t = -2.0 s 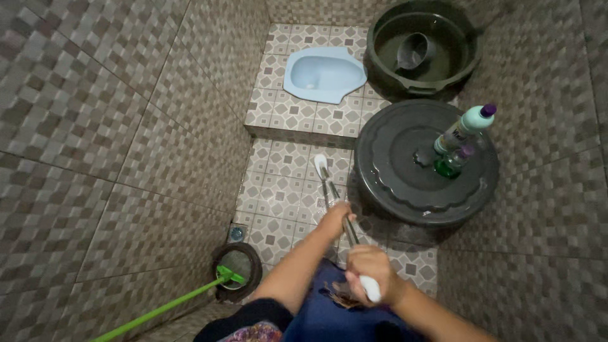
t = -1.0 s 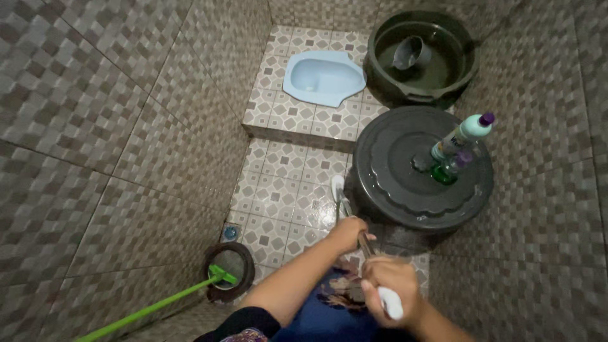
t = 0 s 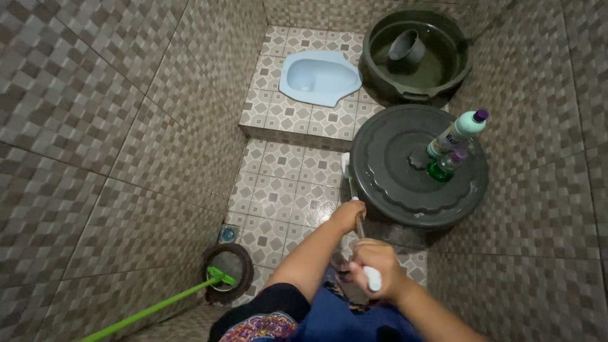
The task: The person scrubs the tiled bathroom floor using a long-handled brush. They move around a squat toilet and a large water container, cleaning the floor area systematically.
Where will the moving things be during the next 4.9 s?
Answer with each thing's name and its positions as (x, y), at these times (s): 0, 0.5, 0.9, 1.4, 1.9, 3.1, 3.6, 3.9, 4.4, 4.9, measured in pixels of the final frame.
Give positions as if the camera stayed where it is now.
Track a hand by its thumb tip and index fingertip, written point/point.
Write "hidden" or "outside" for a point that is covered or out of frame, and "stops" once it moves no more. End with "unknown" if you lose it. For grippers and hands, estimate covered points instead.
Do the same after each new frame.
long-handled scrub brush with white head: (360, 224) (422, 254) (344, 226) (407, 237) (408, 245) (322, 246) (377, 255) (389, 256) (401, 266) (414, 277)
left hand: (364, 211)/(365, 215) (399, 252)/(409, 243) (338, 220)/(341, 220) (394, 235)/(403, 227) (389, 242)/(398, 233) (319, 237)/(320, 232) (361, 257)/(360, 240) (368, 249)/(368, 249) (378, 260)/(379, 252) (397, 278)/(392, 264)
right hand: (355, 267)/(363, 271) (500, 299)/(513, 306) (384, 264)/(390, 271) (453, 281)/(459, 293) (467, 280)/(482, 289) (372, 275)/(384, 273) (450, 278)/(460, 273) (472, 289)/(484, 281) (500, 276)/(500, 266) (513, 282)/(514, 271)

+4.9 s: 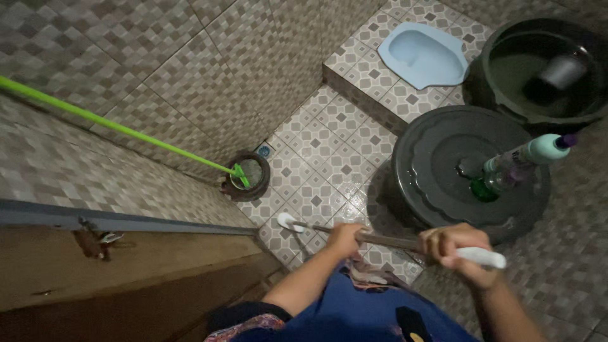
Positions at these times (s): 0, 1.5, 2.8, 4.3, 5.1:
long-handled scrub brush with white head: (372, 238) (388, 212) (378, 102) (444, 40) outside
left hand: (361, 245)/(366, 232) (386, 206)/(393, 201) (375, 130)/(381, 127) (433, 76)/(435, 71) (393, 22)/(398, 16)
right hand: (447, 265)/(457, 263) (413, 257)/(417, 262) (399, 69)/(411, 80) outside outside

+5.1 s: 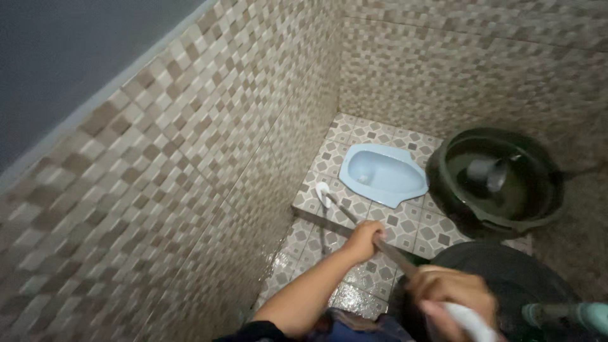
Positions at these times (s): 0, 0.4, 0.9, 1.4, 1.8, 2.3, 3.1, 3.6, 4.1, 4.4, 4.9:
long-handled scrub brush with white head: (385, 247) (347, 227) (335, 226) (355, 246) (350, 194) (372, 158) (382, 143) (366, 154) (364, 180) (352, 184) (329, 208)
left hand: (377, 241)/(381, 235) (348, 228)/(350, 217) (343, 212)/(347, 208) (367, 240)/(356, 244) (357, 188)/(356, 186) (380, 168)/(372, 169) (389, 151)/(379, 155) (374, 162)/(368, 163) (369, 183)/(366, 185) (360, 186)/(356, 189) (336, 198)/(336, 195)
right hand: (426, 302)/(437, 310) (351, 265)/(358, 273) (328, 260)/(332, 266) (357, 284)/(369, 296) (346, 214)/(350, 219) (378, 161)/(384, 168) (393, 145)/(401, 151) (373, 159)/(377, 164) (373, 197)/(381, 206) (356, 199)/(362, 208) (319, 232)/(325, 238)

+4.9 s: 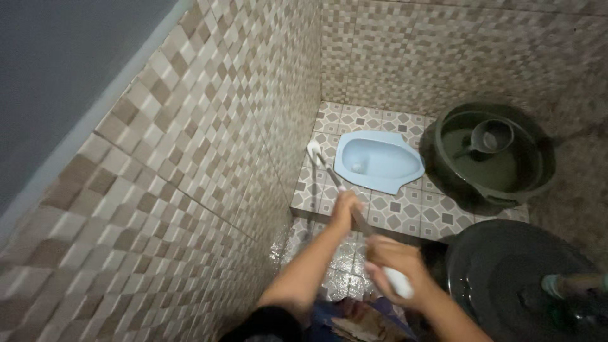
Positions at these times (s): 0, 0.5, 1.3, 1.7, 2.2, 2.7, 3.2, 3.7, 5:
long-handled scrub brush with white head: (359, 219) (372, 209) (382, 248) (440, 277) (452, 281) (425, 267) (398, 264) (401, 275) (370, 244)
left hand: (356, 200)/(356, 196) (368, 218)/(373, 203) (373, 231)/(374, 226) (423, 251)/(415, 253) (429, 266)/(422, 260) (403, 243)/(395, 245) (381, 237)/(377, 241) (383, 244)/(378, 246) (371, 234)/(364, 235)
right hand: (368, 263)/(377, 269) (377, 247)/(378, 249) (448, 336)/outside outside outside outside outside outside outside

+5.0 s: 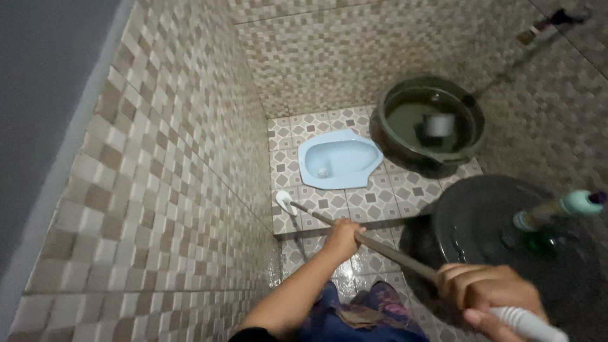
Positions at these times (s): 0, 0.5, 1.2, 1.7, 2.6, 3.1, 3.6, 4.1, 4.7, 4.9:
long-handled scrub brush with white head: (368, 241) (342, 162) (376, 105) (368, 91) (346, 81) (343, 84) (345, 85) (347, 85) (328, 86) (324, 87)
left hand: (364, 230)/(359, 233) (336, 175)/(331, 161) (371, 124)/(370, 121) (368, 112)/(360, 118) (351, 103)/(343, 108) (352, 105)/(343, 109) (354, 107)/(344, 110) (355, 108)/(345, 111) (333, 106)/(326, 112) (329, 106)/(321, 113)
right hand: (466, 313)/(487, 317) (376, 176)/(386, 181) (401, 101)/(409, 97) (410, 65)/(424, 67) (363, 58)/(381, 62) (345, 73)/(360, 72) (355, 70)/(369, 72) (358, 68)/(371, 71) (364, 62)/(381, 65) (355, 67)/(372, 71)

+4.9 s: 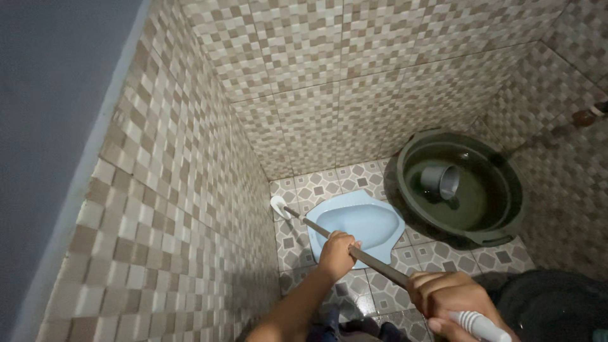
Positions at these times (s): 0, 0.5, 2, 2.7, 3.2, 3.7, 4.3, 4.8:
long-handled scrub brush with white head: (361, 256) (339, 250) (427, 245) (430, 242) (429, 250) (408, 241) (409, 238) (425, 261)
left hand: (359, 243)/(350, 251) (339, 237)/(331, 242) (415, 241)/(414, 241) (429, 238)/(421, 240) (420, 245)/(419, 245) (411, 237)/(404, 237) (411, 234)/(402, 231) (418, 252)/(419, 252)
right hand: (430, 326)/(454, 324) (376, 315)/(393, 317) (497, 306)/(512, 316) (461, 310)/(484, 325) (473, 317)/(492, 332) (417, 289)/(430, 300) (415, 282)/(427, 295) (443, 324)/(460, 338)

